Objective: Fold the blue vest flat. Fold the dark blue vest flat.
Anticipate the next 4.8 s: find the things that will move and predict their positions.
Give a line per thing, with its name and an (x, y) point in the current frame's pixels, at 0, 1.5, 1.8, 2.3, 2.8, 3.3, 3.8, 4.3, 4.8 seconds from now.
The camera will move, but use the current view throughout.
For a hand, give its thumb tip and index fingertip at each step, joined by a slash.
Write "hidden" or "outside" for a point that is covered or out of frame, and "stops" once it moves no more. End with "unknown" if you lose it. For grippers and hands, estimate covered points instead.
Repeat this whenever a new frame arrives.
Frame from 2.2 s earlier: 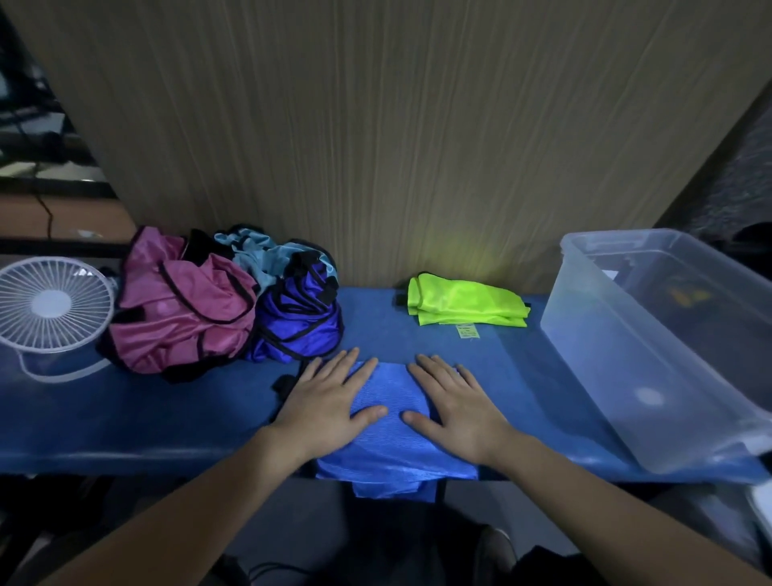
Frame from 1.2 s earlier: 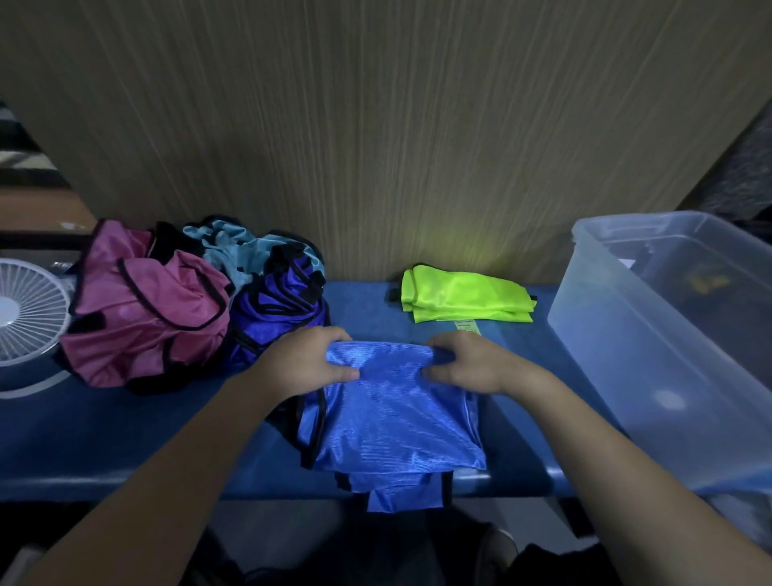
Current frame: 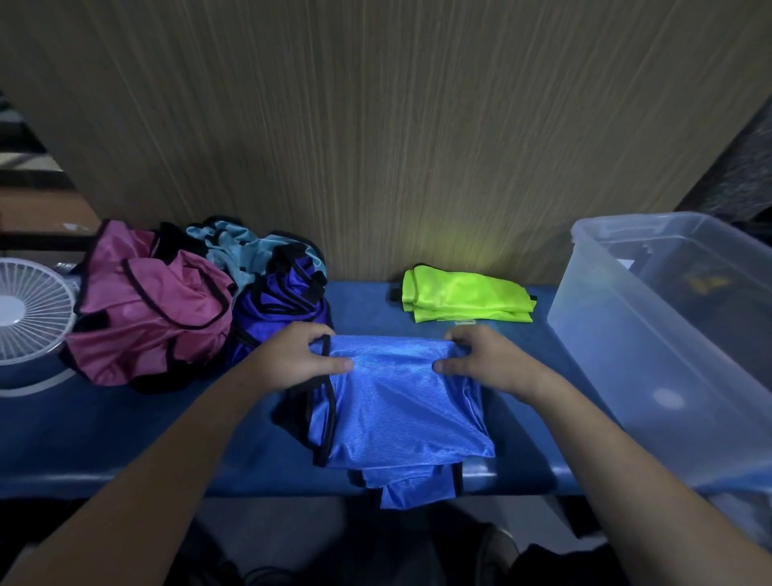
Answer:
blue vest: (398, 413) (399, 443) (391, 438) (380, 439) (388, 436) (435, 396) (472, 351) (479, 340) (486, 341)
left hand: (355, 367)/(341, 355) (378, 428)/(374, 403) (381, 447)/(377, 398) (342, 458)/(335, 385) (335, 470)/(348, 439) (392, 425)/(402, 400) (443, 376)/(451, 351) (448, 361)/(458, 339) (375, 357)/(384, 341)
right hand: (431, 366)/(454, 362) (428, 444)/(433, 388) (400, 462)/(413, 392) (414, 469)/(432, 387) (442, 482)/(406, 446) (480, 434)/(457, 403) (503, 388)/(495, 355) (512, 381)/(502, 349) (445, 366)/(436, 343)

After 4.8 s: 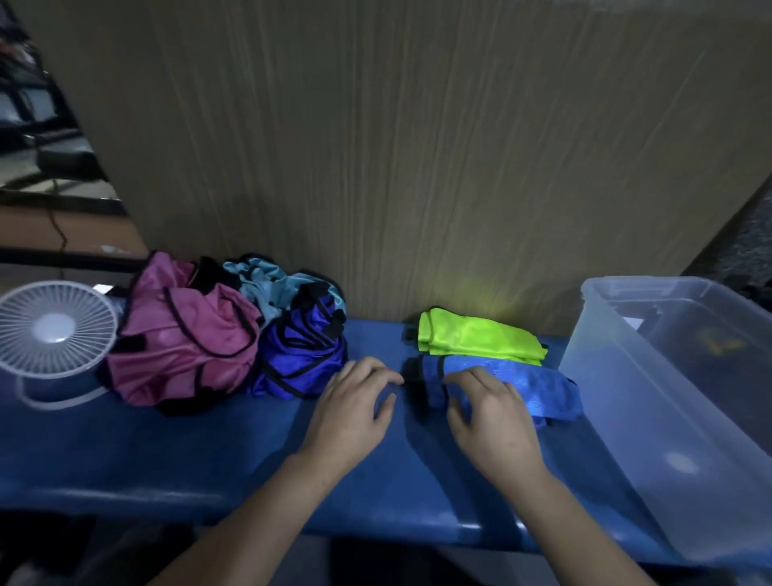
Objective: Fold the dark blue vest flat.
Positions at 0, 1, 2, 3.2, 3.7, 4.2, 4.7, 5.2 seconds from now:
dark blue vest: (300, 346) (316, 356) (320, 448) (294, 475) (299, 466) (298, 485) (301, 490) (312, 560)
left hand: (389, 397)/(398, 381) (309, 403)/(310, 395) (288, 435)/(296, 395) (306, 445)/(311, 392) (312, 386)/(318, 371) (323, 417)/(315, 393) (336, 417)/(334, 386) (347, 450)/(332, 437)
right hand: (457, 411)/(449, 387) (327, 365)/(352, 341) (361, 411)/(367, 394) (320, 405)/(318, 408) (335, 453)/(359, 407) (330, 431)/(360, 373) (352, 421)/(367, 380) (404, 418)/(428, 399)

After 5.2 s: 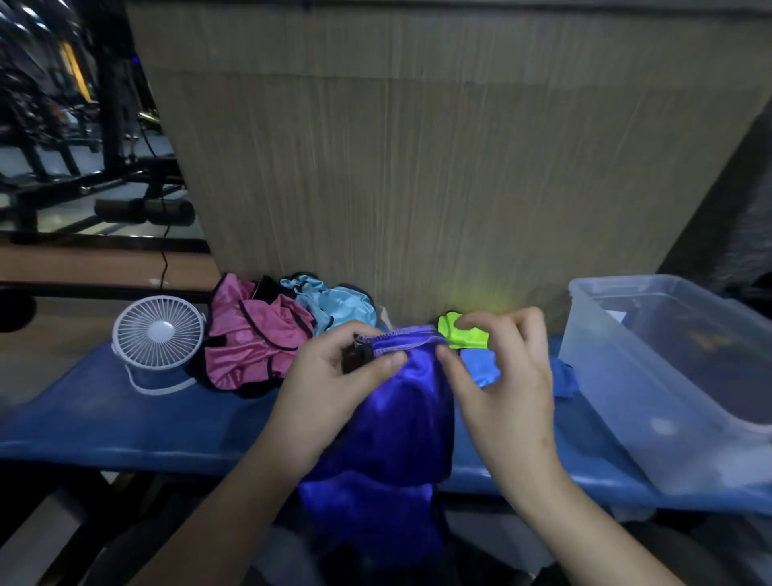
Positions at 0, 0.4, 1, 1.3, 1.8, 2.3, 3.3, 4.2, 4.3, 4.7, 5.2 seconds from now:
dark blue vest: (386, 441) (407, 492) (375, 454) (378, 451) (378, 458) (360, 469) (417, 453) (385, 414) (387, 412) (398, 407) (412, 360)
left hand: (410, 359)/(400, 353) (424, 365)/(424, 356) (393, 306)/(397, 304) (374, 301)/(382, 297) (371, 308)/(368, 290) (368, 323)/(378, 310) (381, 452)/(386, 397) (334, 388)/(339, 395) (336, 387)/(342, 389) (338, 373)/(344, 368) (342, 303)/(350, 301)
right hand: (440, 349)/(454, 332) (425, 367)/(430, 349) (413, 330)/(405, 298) (420, 308)/(420, 304) (425, 307)/(417, 301) (385, 345)/(377, 322) (437, 282)/(445, 298) (480, 259)/(495, 269) (475, 251)/(499, 265) (469, 221)/(484, 229) (517, 96)/(537, 92)

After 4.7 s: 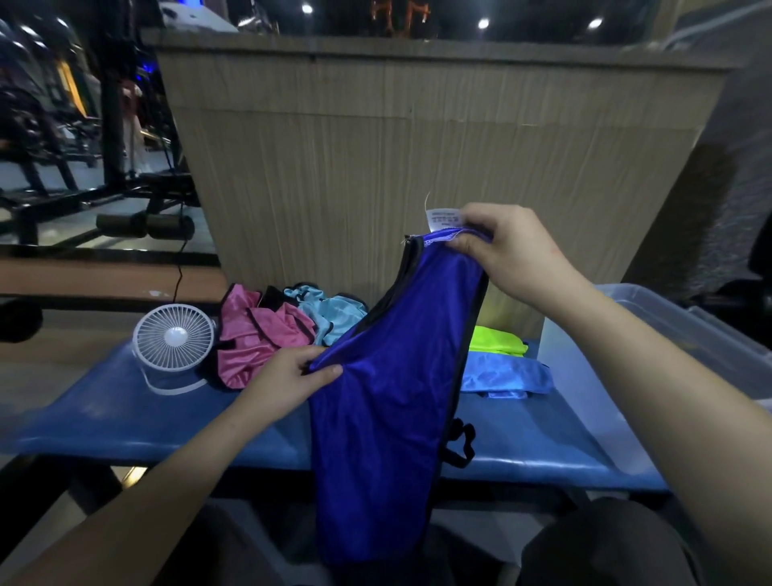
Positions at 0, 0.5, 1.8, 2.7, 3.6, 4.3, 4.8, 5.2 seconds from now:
dark blue vest: (391, 393) (402, 350) (384, 333) (375, 391) (377, 413) (379, 399) (377, 399) (375, 393)
left hand: (339, 367)/(345, 363) (344, 306)/(351, 304) (348, 287)/(352, 283) (325, 361)/(338, 357) (333, 338)/(334, 337) (349, 315)/(352, 308) (356, 321)/(351, 317) (356, 313)/(351, 309)
right hand: (447, 238)/(459, 245) (479, 146)/(491, 146) (439, 198)/(439, 203) (414, 376)/(407, 372) (393, 329)/(392, 322) (411, 327)/(407, 327) (405, 317)/(405, 321) (405, 342)/(412, 331)

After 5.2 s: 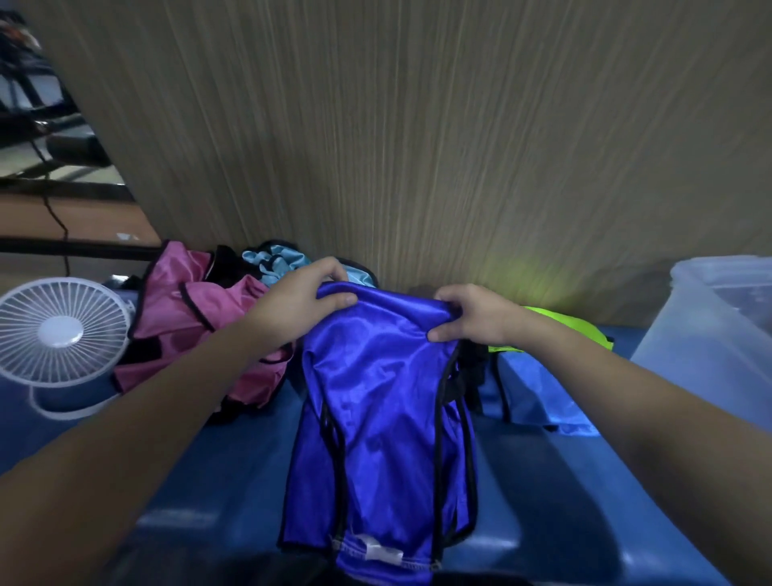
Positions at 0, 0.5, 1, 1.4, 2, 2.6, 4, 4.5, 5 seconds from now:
dark blue vest: (381, 425) (387, 471) (410, 574) (391, 436) (382, 445) (379, 486) (384, 492) (383, 480) (380, 457)
left hand: (354, 295)/(345, 290) (349, 321)/(325, 318) (310, 311)/(299, 316) (336, 302)/(331, 297) (323, 347)/(324, 341) (291, 547)/(312, 531) (359, 489)/(352, 403) (335, 436)/(337, 377) (335, 412)/(323, 399)
right hand: (430, 340)/(442, 324) (488, 361)/(496, 356) (527, 371)/(529, 355) (438, 316)/(450, 314) (456, 368)/(453, 351) (465, 558)/(449, 524) (412, 512)/(422, 420) (428, 438)/(417, 378) (431, 419)/(434, 394)

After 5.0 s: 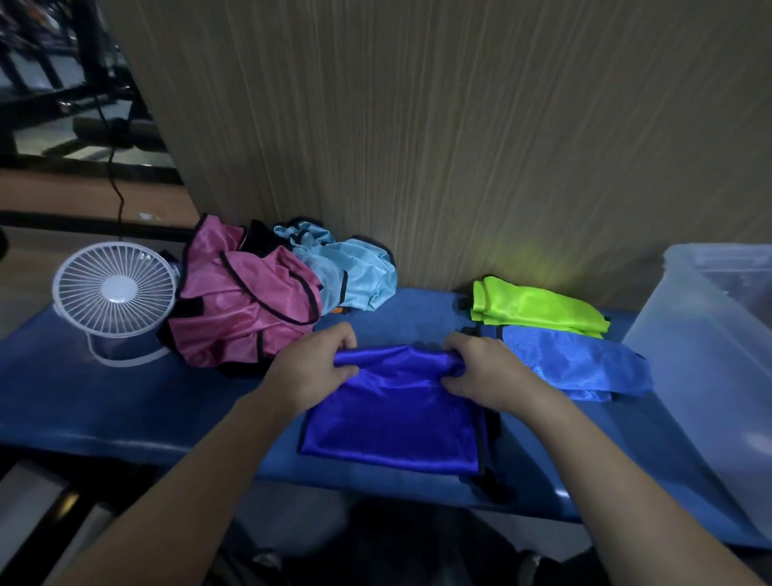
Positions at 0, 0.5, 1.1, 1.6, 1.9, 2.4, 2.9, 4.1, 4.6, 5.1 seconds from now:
dark blue vest: (396, 408) (392, 429) (400, 457) (394, 399) (389, 375) (398, 431) (403, 443) (471, 439) (579, 437) (599, 439)
left hand: (356, 369)/(347, 357) (302, 411)/(333, 400) (343, 471)/(353, 429) (351, 350)/(346, 353) (349, 344)/(346, 318) (316, 444)/(345, 431) (365, 457)/(348, 457) (451, 448)/(441, 381) (543, 443)/(485, 364) (524, 386)/(466, 329)
right hand: (441, 379)/(445, 357) (473, 414)/(453, 394) (463, 428)/(459, 426) (446, 363)/(449, 346) (439, 345)/(431, 328) (476, 425)/(453, 413) (439, 471)/(463, 454) (488, 473)/(489, 408) (605, 469)/(594, 420) (598, 414)/(593, 366)

